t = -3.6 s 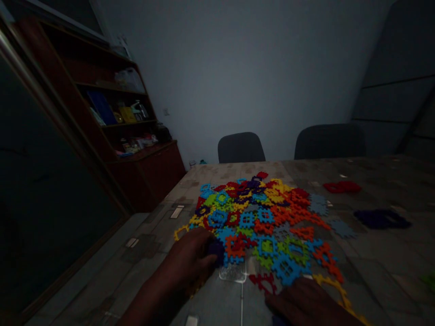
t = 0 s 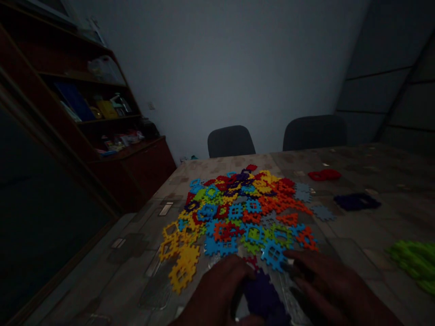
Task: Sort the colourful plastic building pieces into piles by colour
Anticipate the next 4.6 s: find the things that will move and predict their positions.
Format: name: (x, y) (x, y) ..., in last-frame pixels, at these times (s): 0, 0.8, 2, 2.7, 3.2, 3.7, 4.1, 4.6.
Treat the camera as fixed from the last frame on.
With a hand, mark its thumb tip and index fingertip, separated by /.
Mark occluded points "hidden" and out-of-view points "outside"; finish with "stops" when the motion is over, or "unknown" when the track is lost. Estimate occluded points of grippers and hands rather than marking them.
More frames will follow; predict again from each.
left hand: outside/(255, 284) (232, 313)/(246, 293) outside/(257, 276) outside outside outside outside outside
right hand: (302, 278)/(281, 260) (276, 306)/(252, 279) (273, 303)/(252, 269) (288, 300)/(257, 272) (289, 298)/(258, 271) (289, 303)/(259, 268) (280, 300)/(251, 271) (276, 303)/(253, 274)

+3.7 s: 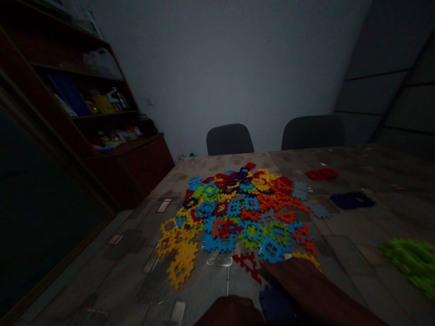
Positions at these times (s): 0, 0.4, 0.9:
right hand: (285, 297)/(256, 264) (276, 294)/(249, 267) (272, 297)/(250, 270)

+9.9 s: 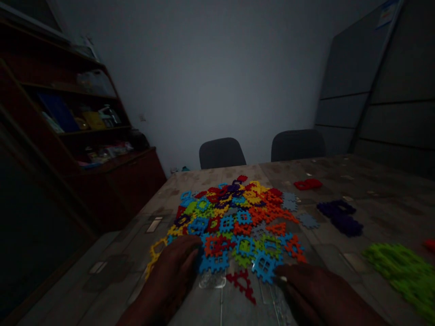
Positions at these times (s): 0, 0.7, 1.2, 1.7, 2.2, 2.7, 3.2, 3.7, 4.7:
yellow window piece: hidden hidden hidden (165, 295) (165, 295) (165, 295) (165, 295) (180, 285) (205, 281)
yellow window piece: hidden hidden hidden hidden (315, 319) (315, 319) (308, 313) (301, 302) (286, 291)
yellow arch piece: hidden hidden hidden hidden (295, 280) (291, 279) (303, 285) hidden hidden
orange window piece: (214, 246) (214, 246) (220, 245) (228, 274) (233, 283) (232, 280) (233, 273) stops
light blue window piece: (264, 265) (264, 265) (260, 269) (261, 284) (264, 275) stops
left hand: (199, 246)/(202, 244) (203, 267)/(213, 259) (209, 275)/(220, 254) (218, 283)/(229, 261) (223, 292)/(233, 281) (220, 280)/(231, 275) (189, 250)/(196, 241) (172, 305)/(190, 255) (183, 305)/(211, 265)

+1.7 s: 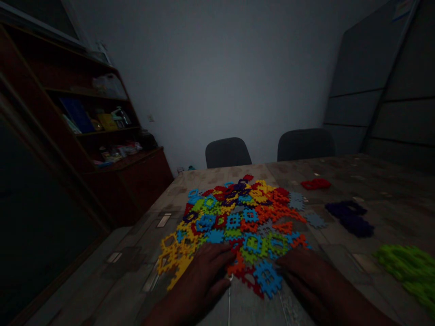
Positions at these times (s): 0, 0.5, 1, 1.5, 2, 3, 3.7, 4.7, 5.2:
yellow window piece: (177, 278) (177, 278) (177, 278) (177, 278) (191, 275) (214, 273) (241, 299) (250, 312) (253, 315)
yellow window piece: hidden (322, 313) (322, 313) (316, 308) (308, 298) (293, 285) (300, 287) (299, 290) (301, 294)
yellow arch piece: hidden (302, 278) (298, 277) (310, 283) hidden hidden hidden hidden hidden
solid yellow square piece: (185, 264) (185, 264) (185, 264) hidden hidden hidden (212, 260) (213, 265) (213, 265)
orange window piece: (236, 267) (241, 276) (241, 273) (241, 264) stops
light blue window piece: (268, 278) (271, 268) stops
left hand: (225, 277)/(236, 256) (231, 285)/(240, 276) (228, 274)/(238, 270) (198, 244)/(204, 236) (182, 294)/(199, 249) (193, 296)/(218, 260) (235, 325)/(255, 277) (256, 325)/(259, 291) (257, 325)/(261, 296)
right hand: (288, 270)/(275, 272) (314, 273)/(304, 261) (309, 293)/(297, 277) (321, 297)/(299, 265) (335, 320)/(293, 269) (309, 292)/(278, 273) (317, 305)/(285, 259) (321, 312)/(280, 281) (321, 316)/(280, 272)

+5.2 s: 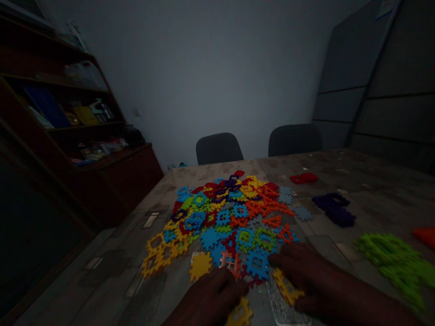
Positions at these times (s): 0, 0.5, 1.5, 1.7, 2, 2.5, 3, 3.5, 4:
yellow window piece: (240, 313) (238, 312) (237, 313) (238, 311) (236, 309) (236, 308) (229, 319) hidden hidden
yellow window piece: (287, 288) (290, 280) (288, 284) (289, 281) (276, 289) (273, 295) (258, 321) (251, 304) (252, 317)
left hand: (245, 320)/(250, 291) outside/(247, 283) outside/(249, 285) outside/(247, 286) (231, 314)/(245, 285) (227, 300)/(244, 283) outside/(255, 283) (242, 316)/(244, 268) outside/(263, 285)
right hand: (306, 305)/(269, 266) (303, 292)/(274, 251) (307, 297)/(276, 265) (302, 289)/(283, 276) (281, 286)/(274, 283) (277, 290)/(267, 296) outside (261, 308)/(247, 291) (257, 306)/(262, 304)

